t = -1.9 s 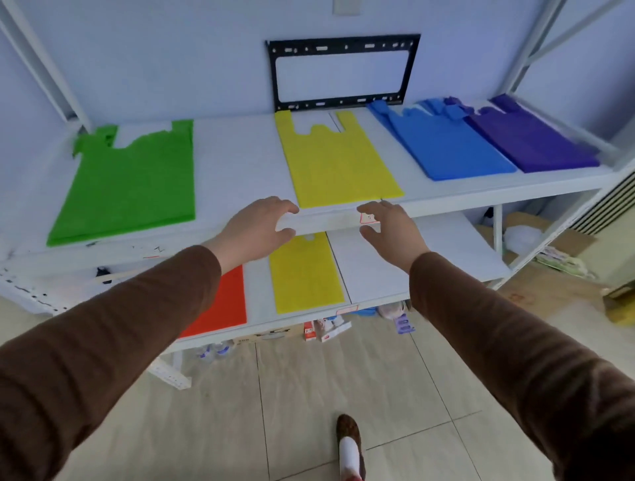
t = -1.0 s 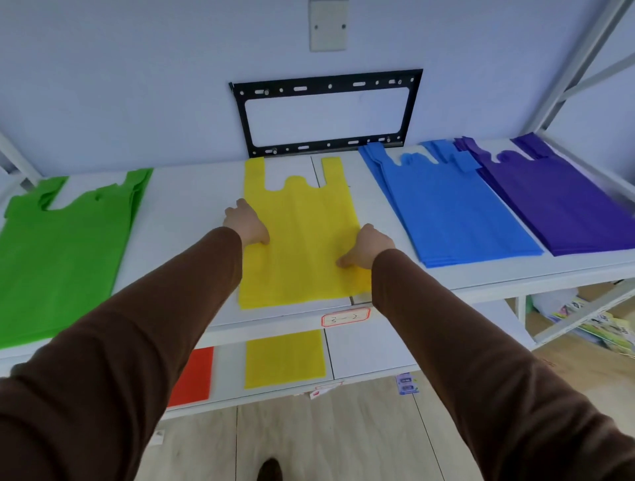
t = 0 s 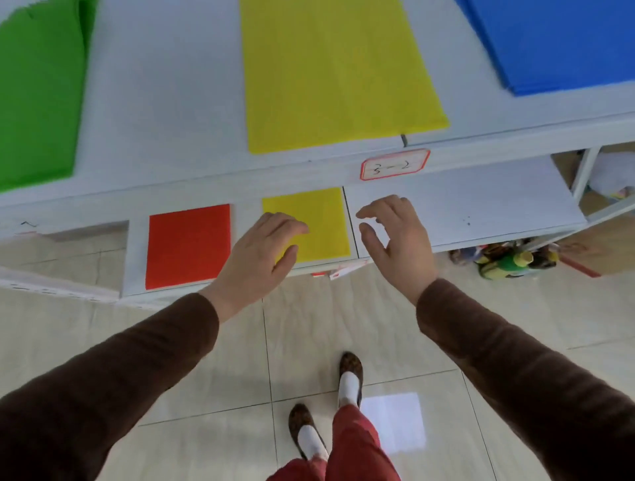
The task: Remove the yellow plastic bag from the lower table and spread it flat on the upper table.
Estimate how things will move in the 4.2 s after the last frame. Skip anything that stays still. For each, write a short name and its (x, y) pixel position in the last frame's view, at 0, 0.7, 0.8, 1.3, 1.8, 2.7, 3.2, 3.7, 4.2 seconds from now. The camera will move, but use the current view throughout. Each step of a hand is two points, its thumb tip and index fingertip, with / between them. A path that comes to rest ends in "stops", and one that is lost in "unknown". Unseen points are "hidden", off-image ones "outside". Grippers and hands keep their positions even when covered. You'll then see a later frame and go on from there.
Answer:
yellow plastic bag: (310, 216) (310, 216) (302, 218) (301, 220) (298, 353) outside (331, 44) (335, 34) (333, 41)
left hand: (292, 246)/(302, 232) (270, 223)/(256, 211) (276, 216)/(256, 204) (277, 220)/(276, 216) (270, 287)/(263, 247) outside (266, 68)/(241, 10) (317, 102)/(313, 49) (314, 139)/(309, 91)
right hand: (366, 227)/(360, 219) (333, 242)/(347, 235) (336, 245)/(348, 235) (329, 243)/(331, 239) (367, 314)/(356, 283) outside (426, 91)/(426, 58) (406, 112)/(408, 68) (400, 128)/(391, 93)

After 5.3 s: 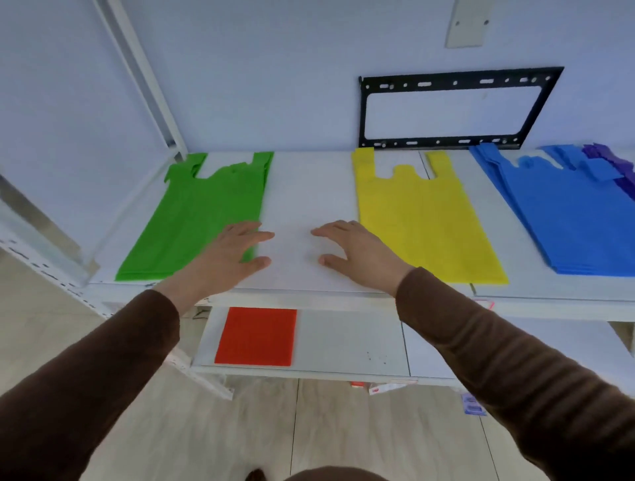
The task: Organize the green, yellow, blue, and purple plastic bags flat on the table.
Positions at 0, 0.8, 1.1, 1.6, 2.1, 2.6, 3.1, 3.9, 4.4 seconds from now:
left hand: (268, 258)/(271, 232) (163, 270)/(174, 236) (162, 281)/(184, 249) (154, 282)/(179, 257) (157, 274)/(179, 255) (185, 261)/(203, 234) (379, 270)/(388, 250) (589, 275)/(571, 235) (591, 267)/(572, 244)
right hand: (322, 258)/(316, 232) (206, 281)/(228, 245) (212, 276)/(218, 250) (204, 279)/(214, 260) (211, 272)/(217, 253) (241, 260)/(246, 242) (439, 290)/(438, 269) outside outside

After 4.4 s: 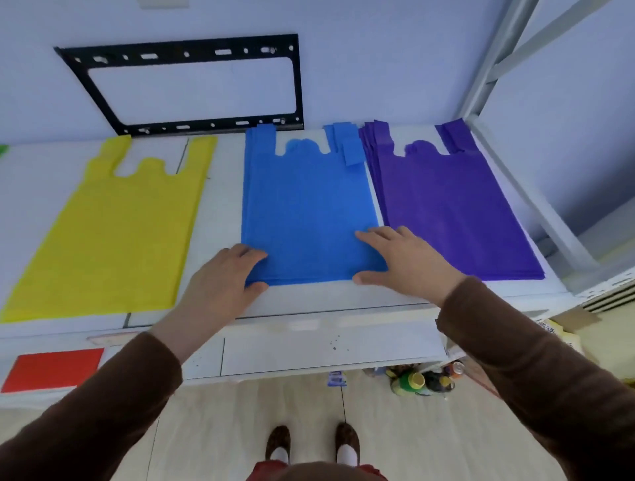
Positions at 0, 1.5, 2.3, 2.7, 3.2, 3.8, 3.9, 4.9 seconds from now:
left hand: (267, 278)/(264, 250) (282, 275)/(286, 237) (272, 280)/(282, 251) (276, 281)/(280, 246) (360, 223)/(357, 200) (391, 164)/(395, 161) (391, 162)/(396, 159) (441, 274)/(440, 239)
right hand: (357, 271)/(360, 229) (344, 265)/(334, 233) (355, 278)/(346, 243) (353, 275)/(345, 243) (443, 224)/(449, 197) (475, 169)/(486, 157) (471, 164)/(477, 154) (503, 276)/(489, 246)

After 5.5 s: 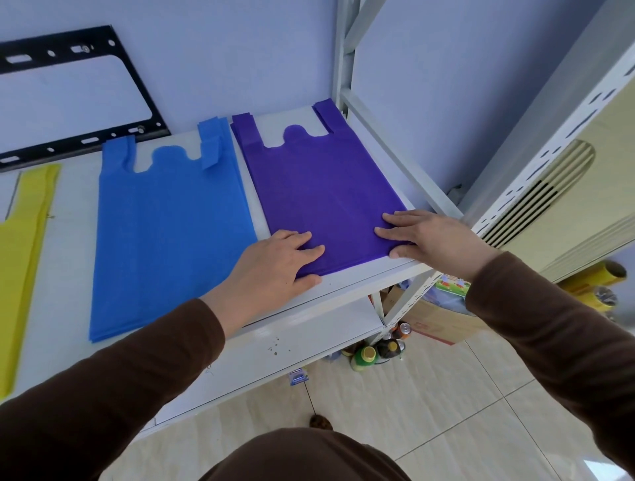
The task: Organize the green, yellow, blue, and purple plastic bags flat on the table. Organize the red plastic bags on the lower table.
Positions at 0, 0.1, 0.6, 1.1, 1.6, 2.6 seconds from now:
left hand: (324, 269)/(327, 237) (325, 268)/(328, 237) (254, 278)/(253, 254) outside outside outside
right hand: (391, 250)/(376, 229) (391, 249)/(375, 230) (334, 265)/(325, 241) outside/(76, 478) outside outside

